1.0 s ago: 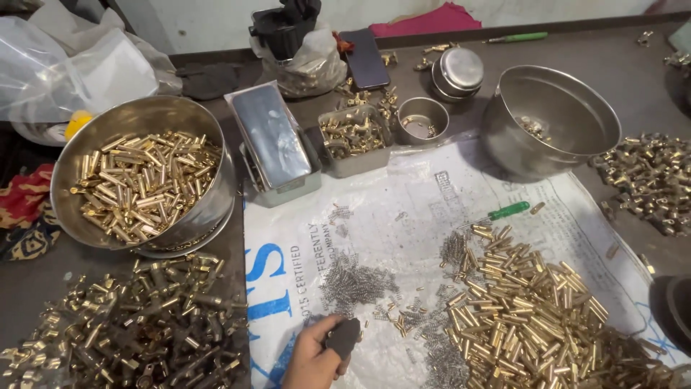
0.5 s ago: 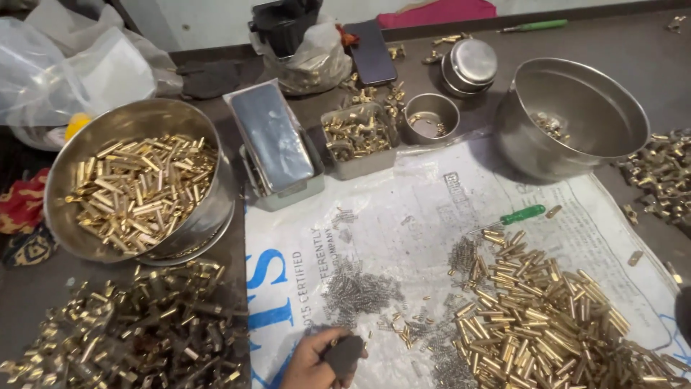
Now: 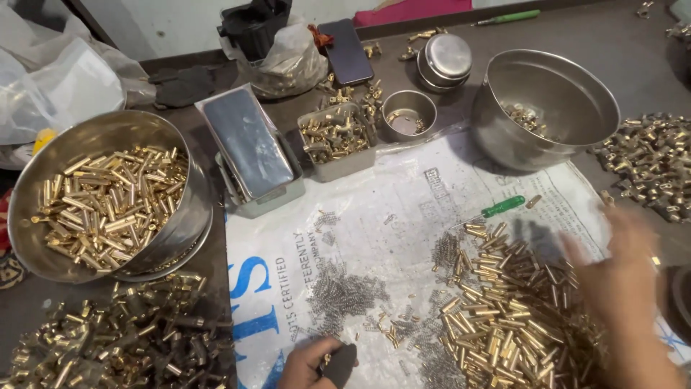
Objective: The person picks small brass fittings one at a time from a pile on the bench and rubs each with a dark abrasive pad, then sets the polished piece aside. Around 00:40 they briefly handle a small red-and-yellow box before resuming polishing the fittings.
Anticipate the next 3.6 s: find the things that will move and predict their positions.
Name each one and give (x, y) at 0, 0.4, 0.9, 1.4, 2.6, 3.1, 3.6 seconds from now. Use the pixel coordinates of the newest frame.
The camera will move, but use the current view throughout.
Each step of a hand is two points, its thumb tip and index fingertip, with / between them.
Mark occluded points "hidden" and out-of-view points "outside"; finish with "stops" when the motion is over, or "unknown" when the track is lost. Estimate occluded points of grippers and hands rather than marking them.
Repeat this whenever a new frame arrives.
small brass fitting: (607, 198) (607, 198) (607, 198) (607, 198) hidden hidden (623, 194)
left hand: (346, 353)/(348, 359) (342, 360)/(347, 351) (347, 348)/(348, 349) (350, 361)/(351, 348) stops
right hand: (542, 244)/(569, 218) (517, 254)/(524, 234) (578, 221)/(592, 195) unknown

